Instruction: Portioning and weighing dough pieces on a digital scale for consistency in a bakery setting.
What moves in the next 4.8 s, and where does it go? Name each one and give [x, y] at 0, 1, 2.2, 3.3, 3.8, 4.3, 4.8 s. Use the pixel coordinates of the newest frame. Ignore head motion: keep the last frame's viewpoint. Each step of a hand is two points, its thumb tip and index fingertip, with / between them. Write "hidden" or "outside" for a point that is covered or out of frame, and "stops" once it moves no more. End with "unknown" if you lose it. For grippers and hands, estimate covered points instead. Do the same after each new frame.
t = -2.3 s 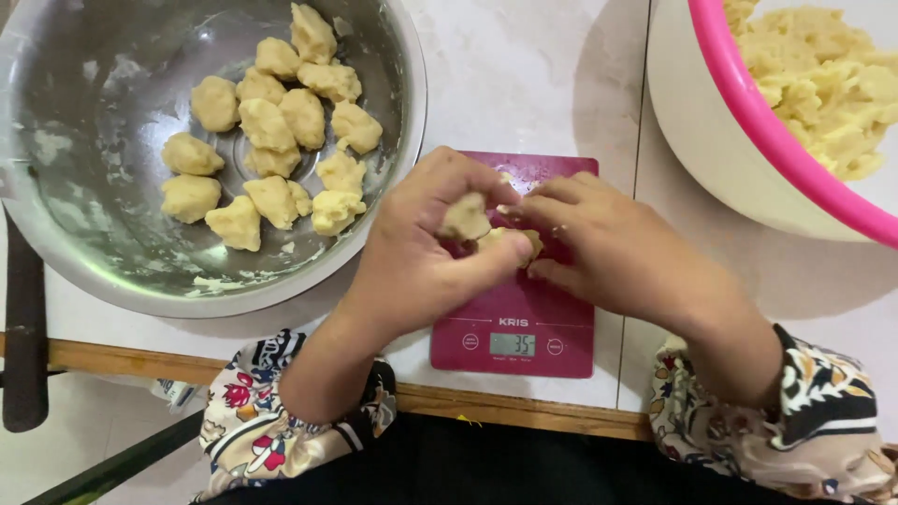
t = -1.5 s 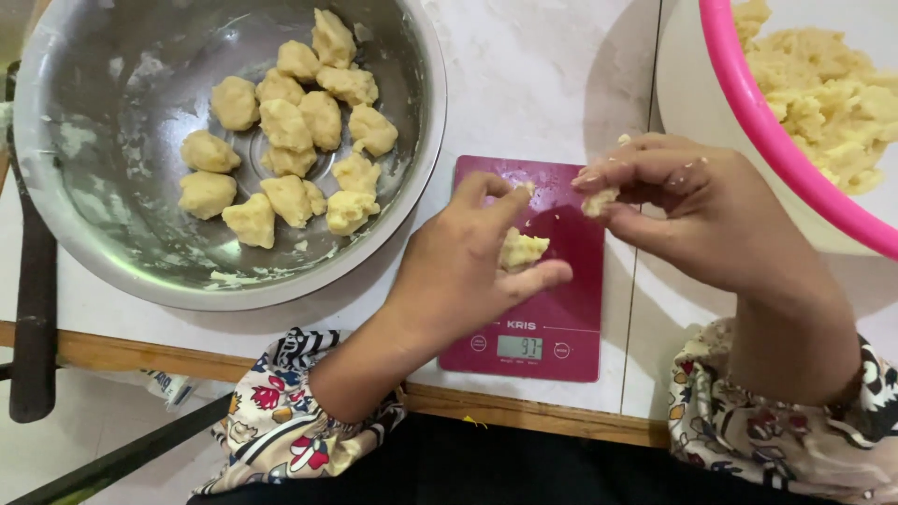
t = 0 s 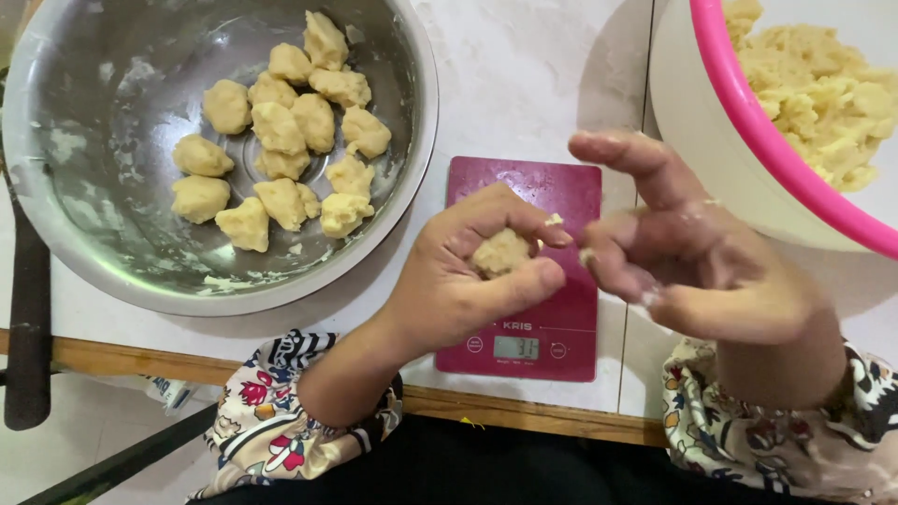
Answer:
rounded dough piece: [508, 255] [508, 255] [508, 255] hidden [579, 95] [246, 59] [246, 59]
tapered dough piece: [501, 252] [448, 217] [467, 199] [476, 234] [535, 350] [536, 273] [586, 242]
left hand: [558, 262]/[553, 240] [494, 197]/[502, 200] [495, 198]/[495, 186] [496, 253]/[505, 233] [539, 406]/[553, 386] [522, 240]/[544, 255] [341, 181]/[480, 111]
right hand: [656, 315]/[582, 164] [561, 239]/[547, 228] [557, 232]/[550, 212] [511, 255]/[508, 239] [458, 117]/[463, 131] outside [569, 166]/[558, 156]

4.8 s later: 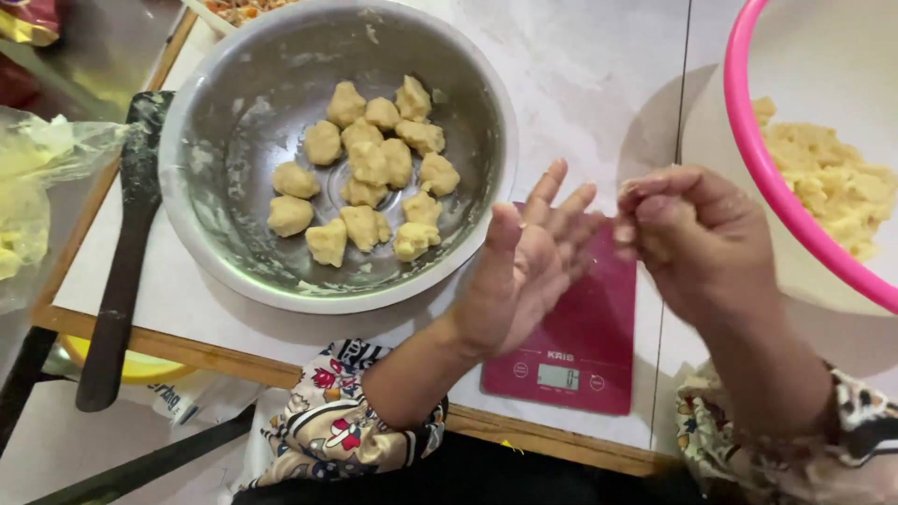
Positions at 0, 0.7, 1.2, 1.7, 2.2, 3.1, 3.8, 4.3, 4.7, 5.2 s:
tapered dough piece: [642, 276] [715, 239] [639, 281] [576, 315] [586, 321] [586, 321] [563, 326] [564, 159] [279, 146] [279, 146]
left hand: [488, 201]/[567, 163] [537, 208]/[572, 199] [530, 203]/[567, 194] [526, 204]/[558, 193] [529, 205]/[557, 195] [546, 218]/[565, 199] [539, 227]/[566, 202] [587, 464]/[609, 460] [588, 398]/[606, 385] [861, 305]/[871, 225]
right hand: [640, 210]/[632, 202] [758, 217]/[700, 203] [669, 251]/[681, 290] [579, 326]/[579, 294] [744, 247]/[760, 228] [709, 270]/[726, 262] [564, 325]/[564, 308] [555, 168]/[525, 129] [482, 89]/[449, 59] [872, 124]/[851, 140]

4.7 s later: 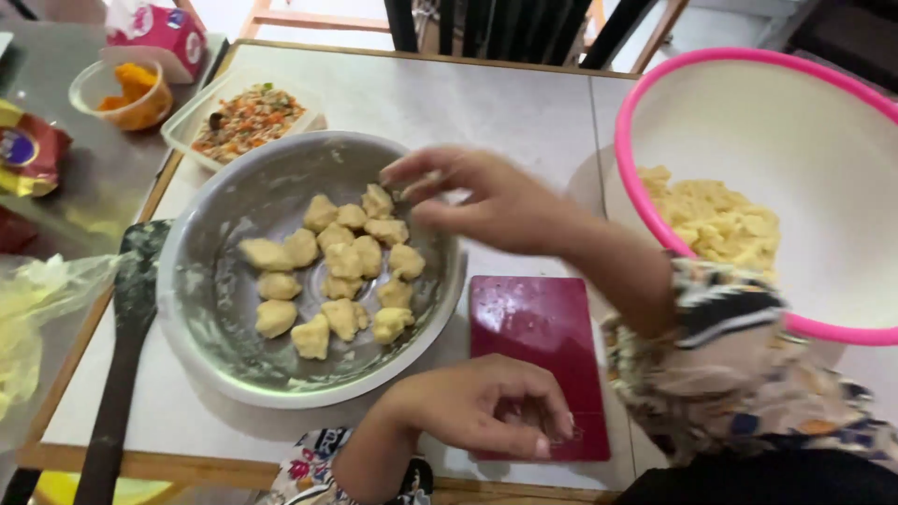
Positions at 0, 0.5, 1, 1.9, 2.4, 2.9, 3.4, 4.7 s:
large handful of dough: hidden hidden hidden outside [596, 292] [549, 337] [529, 320] [491, 325]
left hand: [549, 448]/[565, 434] [754, 332]/[743, 268] [773, 321]/[713, 292] [761, 338]/[716, 298] [596, 286]/[606, 272] [568, 352]/[556, 320] [561, 344]/[546, 311] [505, 336]/[512, 309]
right hand: [424, 210]/[397, 189] [740, 182]/[735, 193] [694, 224]/[724, 201] outside [610, 333]/[630, 314] [573, 393]/[553, 292] [551, 369]/[542, 303] [579, 346]/[552, 290]

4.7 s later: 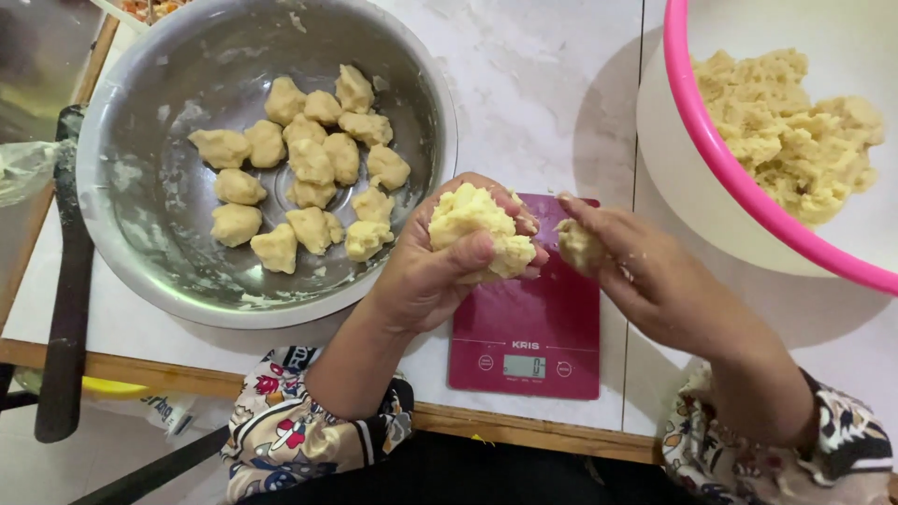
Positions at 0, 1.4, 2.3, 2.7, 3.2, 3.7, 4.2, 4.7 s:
large handful of dough: [477, 230] [477, 240] [528, 285] [526, 281] [524, 283] [517, 263] [513, 264] [509, 275]
oblong dough piece: [578, 245] [547, 256] [547, 269] [552, 264] [551, 272] stops
left hand: [493, 245]/[508, 212] [511, 265]/[520, 215] [533, 297]/[527, 269] [525, 291]/[517, 276] [522, 297]/[512, 282] [565, 269]/[547, 225] [564, 264]/[548, 225] [522, 289]/[522, 259]
right hand: [589, 264]/[564, 194] [604, 239]/[606, 236] [552, 283]/[542, 263] [571, 283]/[555, 262] [620, 243]/[621, 220] [788, 189]/[787, 182] [811, 150]/[821, 163] [575, 301]/[554, 263]

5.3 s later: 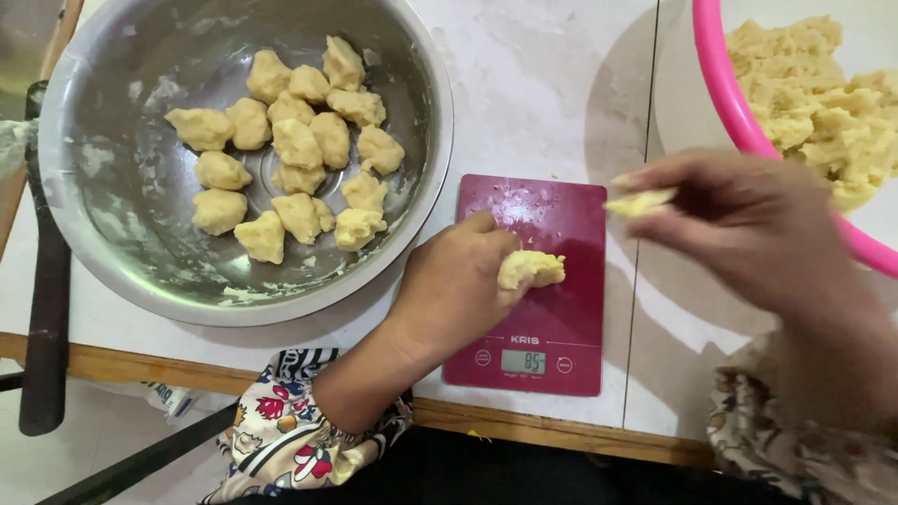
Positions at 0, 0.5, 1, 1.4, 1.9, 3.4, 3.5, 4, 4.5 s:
large handful of dough: [515, 271] [512, 257] [494, 243] [481, 247] [489, 232] [552, 371] [552, 390] [478, 205] [517, 223]
oblong dough piece: [547, 268] [547, 268] [547, 268] [577, 250] [611, 228] [440, 117] [361, 114] [251, 167] [251, 167]
left hand: [526, 277]/[511, 267] [565, 266]/[550, 232] [553, 251]/[547, 217] [544, 250]/[534, 209] [544, 248]/[532, 200] [556, 448]/[596, 389] [538, 463]/[590, 414] [481, 198]/[494, 157] [546, 253]/[527, 174]
right hand: [634, 221]/[626, 191] [862, 132]/[864, 140] [825, 127]/[845, 127] [521, 272]/[519, 260] [590, 245]/[589, 214] [422, 134]/[390, 28] [312, 136]/[307, 103] [533, 244]/[522, 143] [545, 252]/[525, 189]

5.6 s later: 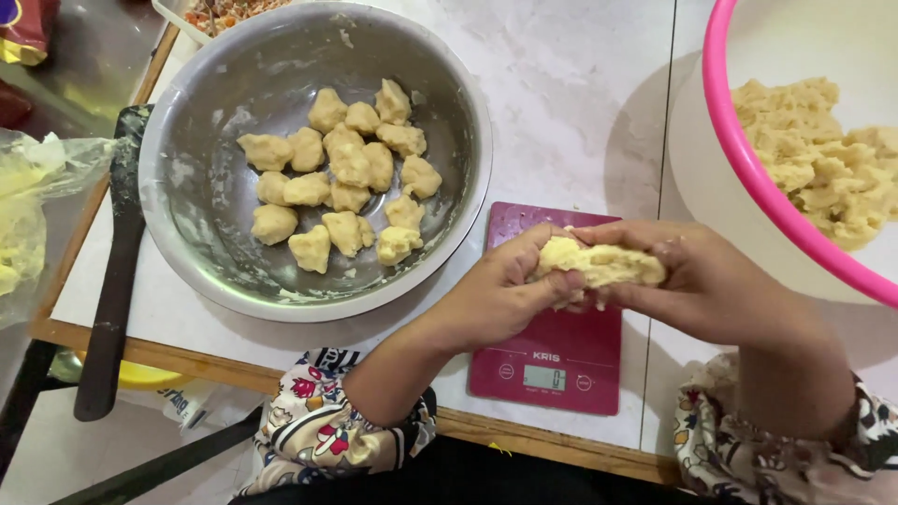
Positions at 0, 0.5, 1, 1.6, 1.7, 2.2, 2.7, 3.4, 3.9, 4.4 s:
large handful of dough: [564, 264] [525, 238] [506, 233] [506, 243] [504, 243] [505, 239] [537, 278] [536, 291] [536, 299] [550, 255]
chunky dough piece: [624, 265] [739, 225] [589, 276] [569, 294] [569, 294] [569, 294] [572, 296] [580, 299] [564, 297] [557, 318]
left hand: [582, 281]/[590, 264] [560, 260]/[555, 232] [546, 258]/[535, 173] [541, 273]/[538, 225] [529, 263]/[534, 228] [530, 258]/[533, 225] [566, 298]/[562, 265] [559, 317]/[547, 304] [569, 308]/[557, 260] [581, 264]/[586, 240]
right hand: [604, 303]/[573, 254] [700, 254]/[707, 226] [606, 303]/[558, 243] [807, 251]/[787, 244] [782, 268]/[769, 265] [710, 254]/[740, 228] [577, 327]/[578, 285] [588, 314]/[616, 312] [638, 272]/[612, 236] [563, 275]/[618, 246]

